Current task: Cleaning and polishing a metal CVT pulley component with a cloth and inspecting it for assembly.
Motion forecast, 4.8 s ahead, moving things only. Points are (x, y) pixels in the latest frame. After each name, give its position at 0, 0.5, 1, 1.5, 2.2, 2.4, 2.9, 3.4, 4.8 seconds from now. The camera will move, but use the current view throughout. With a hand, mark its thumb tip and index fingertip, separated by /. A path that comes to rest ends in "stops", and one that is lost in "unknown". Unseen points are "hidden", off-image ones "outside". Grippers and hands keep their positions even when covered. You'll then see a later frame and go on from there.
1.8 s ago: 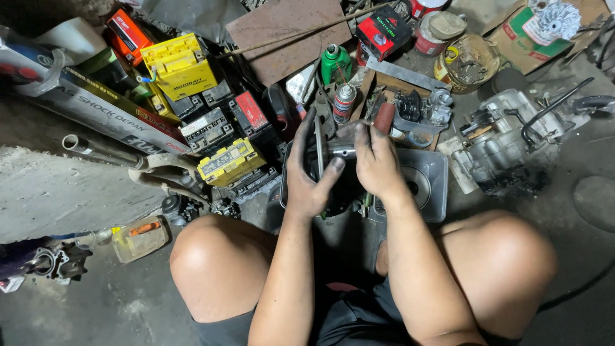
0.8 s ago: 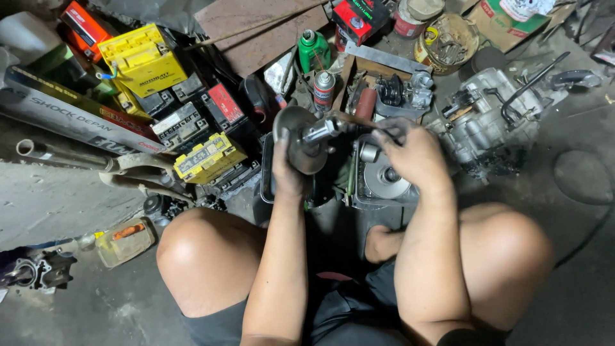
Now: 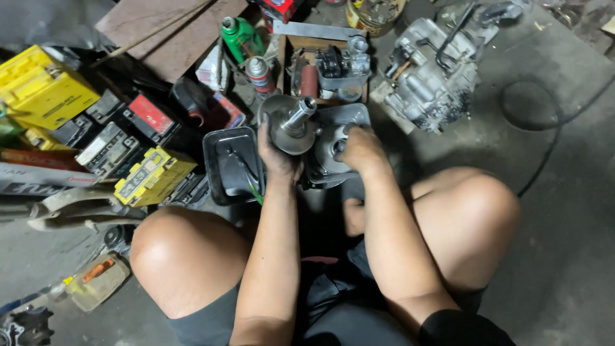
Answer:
metal pulley half with shaft: (289, 123) (295, 124) (290, 128) (291, 129) (253, 121) (243, 120) (210, 126) (210, 137) (202, 139)
metal pulley half with slotted hub: (338, 149) (341, 149) (345, 145) (359, 117) (324, 93) (296, 97) (164, 120) (95, 138) (104, 144)
left hand: (262, 119)/(274, 109) (268, 116)/(284, 111) (267, 118)/(282, 116) (268, 119)/(282, 119) (260, 126)/(234, 89) (252, 129)/(221, 92) (211, 128)/(187, 98) (189, 133)/(190, 103) (231, 162)/(185, 110)
right hand: (341, 155)/(346, 136) (338, 157)/(345, 143) (344, 150)/(354, 141) (365, 105)/(353, 113) (349, 99)/(343, 89) (338, 99)/(330, 86) (265, 104)/(259, 77) (243, 125)/(233, 91) (250, 131)/(241, 95)

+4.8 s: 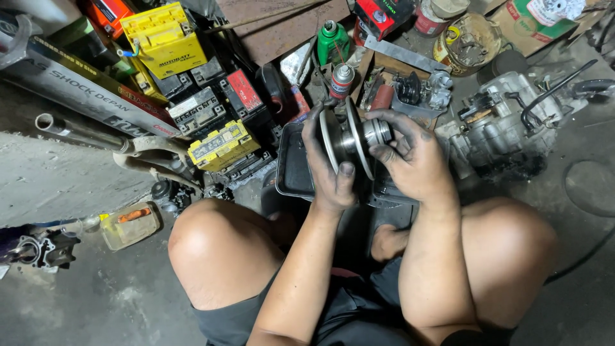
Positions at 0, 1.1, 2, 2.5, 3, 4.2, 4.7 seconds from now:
metal pulley half with shaft: (330, 140) (334, 146) (335, 147) (351, 159) (363, 175) stops
metal pulley half with slotted hub: (360, 137) (363, 142) (363, 144) (377, 143) (372, 153) stops
left hand: (354, 172)/(320, 109) (360, 171)/(320, 116) (360, 169)/(324, 114) (326, 167)/(328, 116) (329, 148)/(347, 130) (337, 157)/(355, 137) (341, 150)/(357, 134)
right hand: (366, 146)/(370, 111) (368, 155)/(373, 119) (369, 160)/(374, 121) (390, 145)/(391, 108) (382, 155)/(375, 119) (383, 156)/(372, 122) (391, 151)/(383, 117)

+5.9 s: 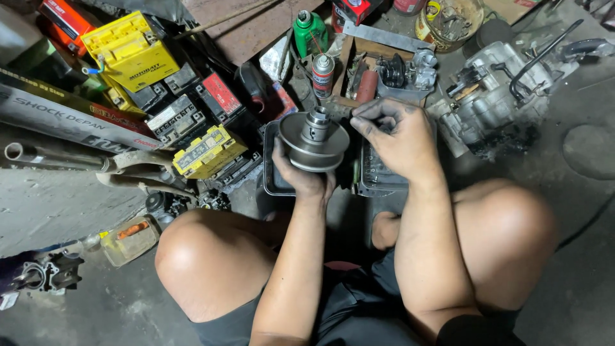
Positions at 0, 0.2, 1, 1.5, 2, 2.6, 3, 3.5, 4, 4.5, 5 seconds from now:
metal pulley half with shaft: (313, 158) (330, 156) (347, 153) (346, 154) (348, 154) (346, 156) (343, 159) (342, 165) (339, 169) (337, 171) (324, 171)
metal pulley half with slotted hub: (315, 135) (333, 132) (349, 130) (347, 132) (348, 133) (344, 131) (339, 132) (337, 135) (338, 138) (338, 140) (337, 144)
small metal guide pin: hidden hidden hidden hidden hidden (384, 129) (351, 135) (344, 139) hidden hidden hidden
left hand: (273, 141)/(290, 123) (292, 138)/(307, 120) (313, 133)/(330, 118) (311, 135)/(328, 120) (313, 134)/(332, 121) (306, 134)/(323, 116) (306, 137)/(304, 117) (317, 141)/(299, 121) (316, 153)/(299, 117) (290, 145)/(311, 121) (284, 134)/(318, 119)
right hand: (355, 125)/(360, 122) (367, 120)/(366, 119) (380, 180)/(383, 172) (375, 171)/(374, 168) (385, 170)/(383, 169) (395, 134)/(388, 127) (356, 133)/(356, 133) (349, 142)/(349, 139) (348, 150)/(357, 110) (345, 150)/(351, 113) (352, 133)/(348, 117)

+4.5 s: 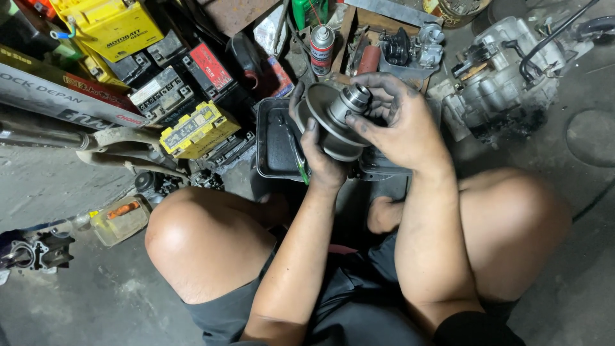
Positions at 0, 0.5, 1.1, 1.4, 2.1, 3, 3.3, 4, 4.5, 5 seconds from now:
metal pulley half with shaft: (338, 145) (325, 147) (330, 161) (340, 154) (346, 148) (343, 143) (340, 141) (339, 140) stops
metal pulley half with slotted hub: (340, 112) (339, 117) (343, 131) (350, 124) (353, 122) (349, 116) (345, 114) (344, 113) stops
left hand: (289, 116)/(313, 91) (283, 106)/(320, 91) (290, 98)/(338, 98) (302, 100)/(344, 96) (315, 103)/(350, 99) (314, 109)/(347, 98) (306, 109)/(342, 97) (306, 108)/(341, 97) (306, 107)/(341, 98) (301, 104)/(337, 92)
right hand: (348, 124)/(356, 82) (356, 105)/(353, 87) (351, 122)/(348, 102) (359, 103)/(364, 94) (401, 104)/(392, 96) (369, 161)/(379, 153) (391, 166)/(397, 158) (384, 171)/(385, 165) (384, 157)/(385, 162) (399, 155)/(400, 147)

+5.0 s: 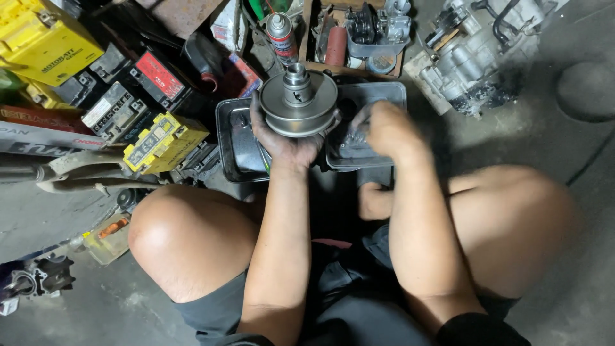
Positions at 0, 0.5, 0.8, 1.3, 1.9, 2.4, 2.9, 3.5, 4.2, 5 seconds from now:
metal pulley half with shaft: (298, 123) (301, 126) (297, 126) (287, 127) (282, 121) (285, 123) (288, 123) (282, 132) (284, 137) (278, 132)
metal pulley half with slotted hub: (298, 94) (300, 96) (298, 97) (288, 98) (281, 97) (283, 98) (289, 97) (288, 102) (284, 105) (284, 106)
small metal guide pin: hidden (341, 89) (324, 80) (295, 94) (284, 90) (287, 99) (293, 99) hidden hidden hidden
left hand: (252, 96)/(290, 78) (251, 93)/(282, 79) (251, 95)/(277, 81) (243, 98)/(268, 84) (238, 93)/(266, 82) (243, 86)/(273, 81) (248, 83)/(276, 82) (239, 85)/(277, 75) (237, 91)/(276, 78) (240, 102)/(270, 80)
right hand: (365, 133)/(366, 125) (345, 97)/(347, 84) (336, 84)/(327, 75) (302, 95)/(301, 77) (292, 92)/(286, 89) (295, 100)/(293, 98) (299, 99)/(298, 94) (296, 117)/(296, 70) (272, 125)/(278, 62) (291, 155)/(268, 72)

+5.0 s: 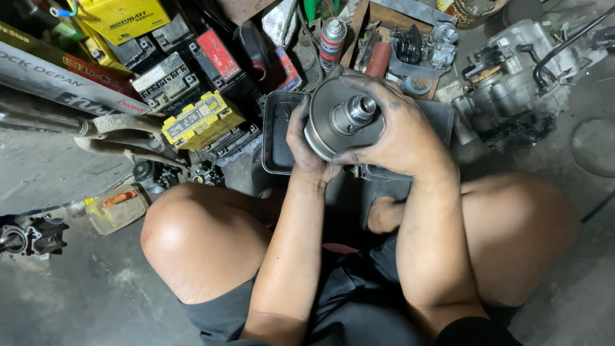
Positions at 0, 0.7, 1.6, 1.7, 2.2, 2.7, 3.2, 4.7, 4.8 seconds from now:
metal pulley half with shaft: (332, 139) (332, 139) (343, 136) (344, 137) (340, 130) (344, 132) (335, 131) (331, 135) (330, 135)
flanged metal collar sleeve: hidden hidden hidden hidden (425, 101) (410, 95) (401, 94) (361, 117) (362, 117)
left hand: (303, 103)/(336, 88) (294, 95)/(333, 88) (301, 103)/(337, 94) (303, 103)/(340, 94) (298, 103)/(339, 88) (303, 103)/(346, 75) (293, 103)/(336, 87) (305, 104)/(341, 80) (304, 105)/(342, 92)
right hand: (345, 164)/(345, 81) (330, 168)/(340, 85) (398, 128)/(403, 121) (389, 130)/(400, 119) (413, 112)/(440, 96) (397, 122)/(429, 61) (387, 121)/(410, 56) (361, 142)/(358, 97) (362, 142)/(358, 98)

